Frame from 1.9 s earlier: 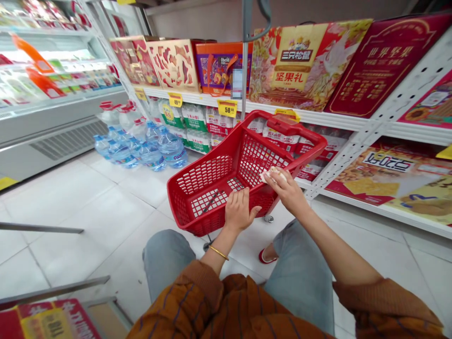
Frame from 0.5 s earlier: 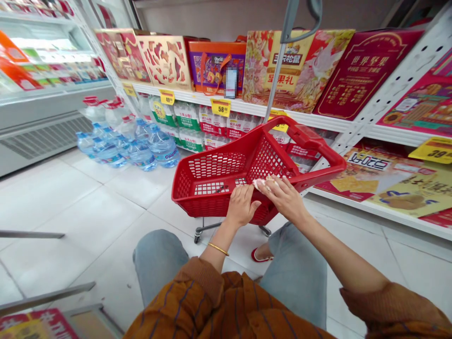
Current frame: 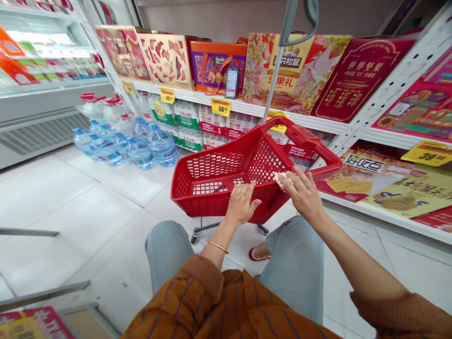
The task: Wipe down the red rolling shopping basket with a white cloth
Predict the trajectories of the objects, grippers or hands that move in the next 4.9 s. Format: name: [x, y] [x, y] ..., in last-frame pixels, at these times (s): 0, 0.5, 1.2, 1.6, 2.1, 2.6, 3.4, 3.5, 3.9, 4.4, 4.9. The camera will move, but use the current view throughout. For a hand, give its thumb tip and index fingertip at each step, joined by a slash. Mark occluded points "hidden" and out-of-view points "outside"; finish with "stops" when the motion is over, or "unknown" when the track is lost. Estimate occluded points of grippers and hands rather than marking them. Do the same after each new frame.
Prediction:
white cloth: [280, 177] [265, 180] [298, 165] [287, 167] [294, 167] [265, 179] [271, 179] [270, 179] [261, 186] [270, 180] [257, 181]
left hand: [260, 201]/[255, 182] [260, 203]/[256, 183] [262, 195]/[253, 180] [289, 186]/[281, 166] [282, 188]/[275, 167] [270, 183]/[265, 163] [267, 177]/[281, 178] [269, 175]/[277, 174] [262, 173]/[269, 172] [261, 177]/[267, 177] [258, 174]/[262, 173]
right hand: [288, 187]/[278, 177] [274, 191]/[263, 181] [301, 177]/[294, 165] [286, 179]/[280, 167] [282, 177]/[298, 165] [260, 187]/[263, 175] [263, 184]/[277, 176] [261, 185]/[275, 178] [253, 195]/[263, 187] [260, 183]/[276, 179] [249, 189]/[261, 183]

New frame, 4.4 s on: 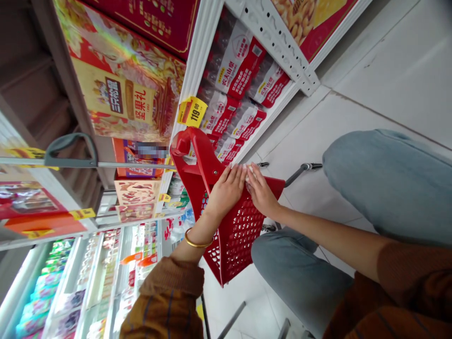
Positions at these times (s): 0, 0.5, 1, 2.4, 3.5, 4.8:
red rolling shopping basket: [226, 207] [228, 203] [227, 203] [234, 199] stops
white cloth: [249, 173] [251, 177] [260, 178] [258, 173] [264, 176] [270, 180]
left hand: [240, 185]/[246, 170] [237, 182]/[242, 171] [236, 183]/[242, 172] [249, 186]/[256, 174] [258, 186]/[261, 175] [257, 188]/[257, 179]
right hand: [250, 185]/[249, 169] [257, 189]/[253, 178] [265, 190]/[260, 178] [262, 186]/[259, 173] [266, 189]/[264, 175] [271, 189]/[271, 174]

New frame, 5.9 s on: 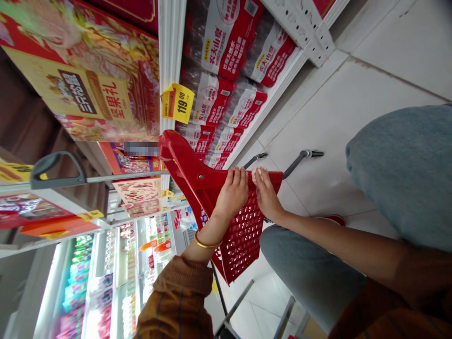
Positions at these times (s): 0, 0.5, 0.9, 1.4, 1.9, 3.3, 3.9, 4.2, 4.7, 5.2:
red rolling shopping basket: [229, 207] [226, 212] [225, 214] [223, 215] [220, 214] [202, 226] [207, 231] [209, 233] [204, 234] [203, 254]
white cloth: [256, 175] [258, 172] [245, 175] [238, 174] [226, 177] [182, 180] [179, 163] [185, 165] [190, 179] [188, 209]
left hand: [246, 186]/[248, 172] [236, 189]/[242, 173] [234, 189]/[239, 173] [225, 190]/[229, 172] [220, 191]/[226, 174] [204, 188]/[188, 174] [206, 188]/[197, 174] [212, 191]/[200, 176] [213, 205]/[203, 189] [215, 226]/[205, 214]
right hand: [260, 188]/[258, 170] [261, 184]/[258, 165] [249, 187]/[243, 166] [243, 185]/[235, 164] [231, 186]/[220, 163] [202, 186]/[180, 187] [196, 164]/[181, 166] [198, 165]/[187, 167] [207, 180]/[189, 182] [210, 215]/[196, 216]

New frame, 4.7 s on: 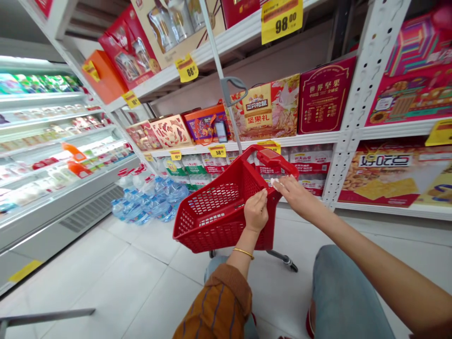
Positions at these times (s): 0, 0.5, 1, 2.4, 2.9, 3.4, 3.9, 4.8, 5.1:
red rolling shopping basket: [232, 205] [224, 213] [219, 215] stops
white cloth: [275, 183] [271, 190] [266, 196] [274, 195] [274, 198] [271, 201] [286, 200] [278, 226] [279, 226]
left hand: [264, 201]/[269, 191] [263, 209]/[265, 200] [261, 211]/[264, 201] [262, 215]/[267, 204] [261, 217]/[267, 208] [261, 220]/[266, 212] [259, 221]/[266, 214] [270, 232]/[271, 216] [274, 234]/[272, 215]
right hand: [283, 192]/[271, 182] [280, 203]/[267, 196] [276, 208]/[261, 201] [282, 210]/[267, 203] [281, 214]/[265, 203] [281, 215]/[268, 208] [290, 213]/[277, 202] [282, 235]/[269, 218] [285, 233]/[269, 223]

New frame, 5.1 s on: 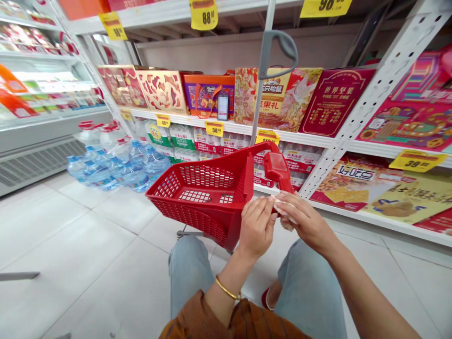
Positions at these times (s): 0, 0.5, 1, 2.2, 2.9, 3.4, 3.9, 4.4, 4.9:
red rolling shopping basket: [219, 194] [218, 195] [217, 195] [216, 197] [212, 200] [209, 200] [205, 200] [201, 201] [196, 205]
white cloth: [281, 209] [289, 198] [282, 211] [279, 217] [273, 198] [270, 207] [262, 196] [254, 204] [248, 204]
left hand: [275, 215]/[276, 198] [277, 212]/[277, 202] [274, 215]/[276, 208] [267, 222]/[270, 214] [260, 224]/[263, 216] [255, 226]/[258, 218] [247, 230]/[249, 221] [231, 234]/[236, 227] [256, 232]/[249, 214]
right hand: [284, 216]/[274, 205] [293, 201]/[284, 192] [286, 215]/[275, 208] [282, 218]/[270, 213] [280, 206]/[269, 201] [275, 210]/[263, 208] [269, 199]/[258, 198] [260, 209]/[249, 204] [254, 223]/[241, 215]

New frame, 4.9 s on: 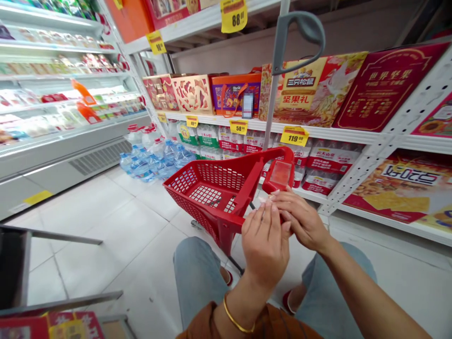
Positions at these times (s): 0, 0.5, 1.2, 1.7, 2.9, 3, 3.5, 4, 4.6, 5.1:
red rolling shopping basket: [227, 194] [225, 195] [229, 193] [230, 191] [242, 189] [243, 189] [244, 184] stops
white cloth: [277, 197] [276, 183] [276, 184] [279, 177] [270, 188] [271, 190] [270, 197] [265, 201] [288, 189] [267, 194]
left hand: [285, 224]/[279, 206] [286, 221]/[287, 212] [286, 222]/[291, 214] [284, 226]/[290, 218] [238, 228]/[248, 229] [238, 226]/[246, 229] [258, 215]/[258, 200] [257, 218]/[256, 203] [257, 217]/[257, 203] [254, 219]/[255, 204]
right hand: [284, 215]/[270, 207] [287, 191]/[276, 188] [288, 189]/[276, 187] [289, 183]/[280, 181] [278, 196]/[268, 192] [279, 193]/[269, 185] [271, 201]/[265, 181] [266, 210]/[257, 201] [283, 195]/[281, 184] [266, 202]/[259, 197]

